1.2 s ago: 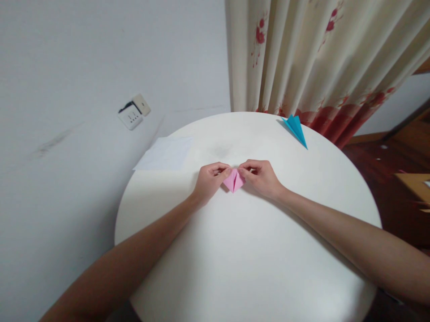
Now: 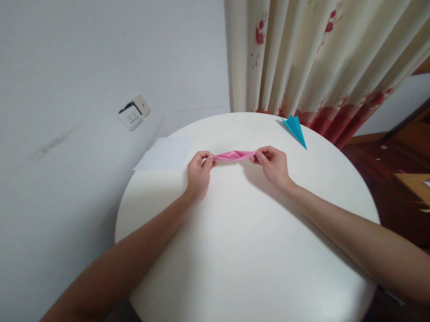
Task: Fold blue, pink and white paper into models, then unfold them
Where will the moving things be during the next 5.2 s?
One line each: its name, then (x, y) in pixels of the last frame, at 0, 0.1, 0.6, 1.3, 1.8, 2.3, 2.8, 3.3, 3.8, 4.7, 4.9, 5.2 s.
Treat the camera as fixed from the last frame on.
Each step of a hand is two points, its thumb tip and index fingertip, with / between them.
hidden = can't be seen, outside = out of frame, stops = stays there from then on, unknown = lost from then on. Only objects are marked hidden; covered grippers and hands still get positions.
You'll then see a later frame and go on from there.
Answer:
pink paper boat: (234, 157) (234, 157) (234, 159) (240, 168) (236, 170) (233, 172) (232, 172) (232, 171) (230, 173) (230, 172) (234, 165) (261, 130)
left hand: (214, 156)/(213, 157) (213, 156)/(212, 157) (219, 158)/(217, 159) (232, 165)/(230, 164) (233, 169)/(231, 166) (222, 175)/(228, 162) (222, 174)/(231, 167) (223, 162)/(225, 161) (220, 160)/(221, 159) (209, 154)/(214, 155) stops
right hand: (255, 151)/(256, 154) (256, 150)/(256, 154) (250, 153)/(250, 157) (251, 165)/(250, 169) (246, 169)/(246, 173) (245, 170)/(245, 173) (249, 172)/(244, 170) (244, 168)/(243, 164) (243, 173)/(241, 174) (242, 179)/(240, 181) (247, 170)/(244, 173) (271, 138)/(268, 139)

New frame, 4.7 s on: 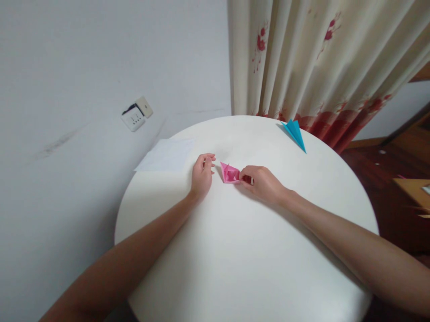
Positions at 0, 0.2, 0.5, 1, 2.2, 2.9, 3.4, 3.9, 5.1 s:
pink paper boat: (230, 174) (234, 168) (261, 134) hidden (280, 133) stops
white paper sheet: (166, 155) (166, 155) (166, 155) (166, 155) (163, 155) (227, 170) (232, 178) stops
left hand: (210, 157)/(215, 157) (210, 157)/(215, 157) (211, 157)/(216, 158) (212, 158)/(217, 159) (195, 159)/(192, 151) (244, 195)/(251, 188) (198, 160)/(202, 156) (209, 164)/(212, 162) (207, 159)/(211, 158)
right hand: (243, 182)/(240, 184) (247, 174)/(245, 176) (271, 142)/(268, 143) unknown

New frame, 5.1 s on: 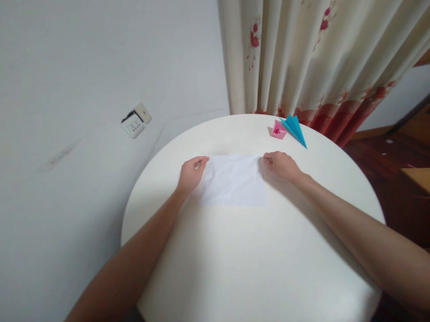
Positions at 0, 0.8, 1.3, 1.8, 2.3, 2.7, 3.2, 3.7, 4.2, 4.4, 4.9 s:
white paper sheet: (234, 180) (234, 180) (234, 182) (234, 178) (232, 178) (233, 178) (232, 167) (234, 171) (234, 183) (237, 190) (229, 184)
left hand: (207, 161)/(210, 160) (226, 187)/(226, 167) (225, 188)/(228, 169) (221, 174)/(223, 174) (215, 165)/(217, 168) (221, 168)/(222, 170) (215, 161)/(219, 162) (217, 163)/(219, 165) (225, 173)/(223, 176) (229, 179)/(224, 184) (226, 170)/(217, 169)
right hand: (268, 161)/(266, 165) (242, 186)/(242, 167) (245, 183)/(242, 173) (247, 169)/(243, 172) (250, 163)/(249, 168) (245, 166)/(243, 172) (253, 155)/(249, 157) (251, 157)/(249, 163) (242, 167)/(242, 172) (238, 172)/(239, 177) (246, 156)/(236, 163)

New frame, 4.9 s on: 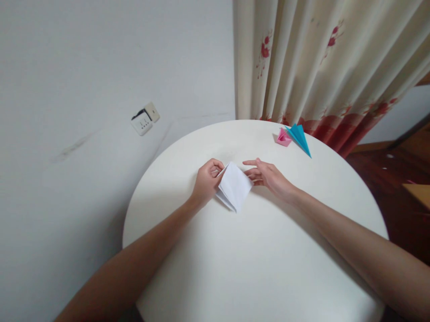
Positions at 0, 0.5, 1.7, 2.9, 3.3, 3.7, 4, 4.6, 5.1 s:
white paper sheet: (234, 186) (236, 197) (239, 187) (236, 179) (238, 185) (244, 192) (246, 192) (241, 184) (239, 181)
left hand: (233, 172)/(224, 171) (241, 181)/(241, 171) (241, 182)/(239, 182) (225, 163)/(228, 168) (236, 175)/(236, 177) (241, 184)/(240, 185) (241, 184)/(241, 188) (236, 172)/(236, 181) (234, 173)/(234, 169)
right hand: (253, 160)/(242, 166) (241, 187)/(240, 174) (243, 180)/(248, 180) (239, 190)/(245, 196) (240, 186)/(240, 187) (242, 175)/(244, 187) (245, 175)/(252, 184) (244, 177)/(248, 183) (248, 175)/(247, 174)

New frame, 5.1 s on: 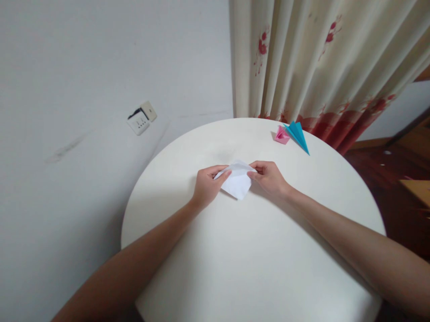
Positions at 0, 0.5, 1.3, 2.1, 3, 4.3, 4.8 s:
left hand: (232, 172)/(232, 168) (230, 169)/(229, 164) (230, 169)/(227, 166) (224, 168)/(226, 169) (239, 180)/(236, 175) (239, 179)/(235, 178) (233, 171)/(232, 174)
right hand: (246, 173)/(245, 173) (248, 171)/(246, 166) (248, 169)/(246, 163) (252, 168)/(246, 169) (242, 176)/(246, 178) (240, 176)/(244, 181) (244, 170)/(247, 176)

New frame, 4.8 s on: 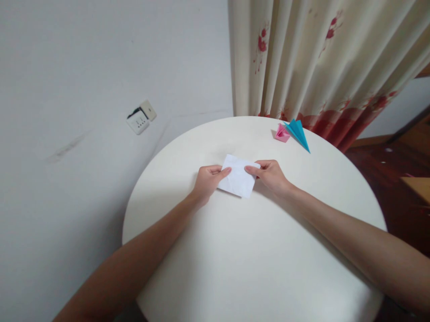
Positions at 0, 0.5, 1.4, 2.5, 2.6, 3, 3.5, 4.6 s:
white paper sheet: (239, 176) (239, 176) (235, 182) (240, 176) (239, 176) (242, 171) (236, 174) (245, 193)
left hand: (233, 169)/(232, 172) (230, 167)/(233, 172) (238, 175)/(235, 177) (230, 170)/(231, 177) (228, 169)/(230, 176) (230, 170)/(227, 155) (229, 168)/(228, 166) (239, 189)/(239, 185)
right hand: (244, 168)/(248, 173) (244, 168)/(247, 173) (243, 168)/(246, 174) (246, 165)/(248, 171) (246, 165)/(249, 171) (248, 162)/(251, 168) (246, 164)/(245, 172) (242, 177)/(243, 171)

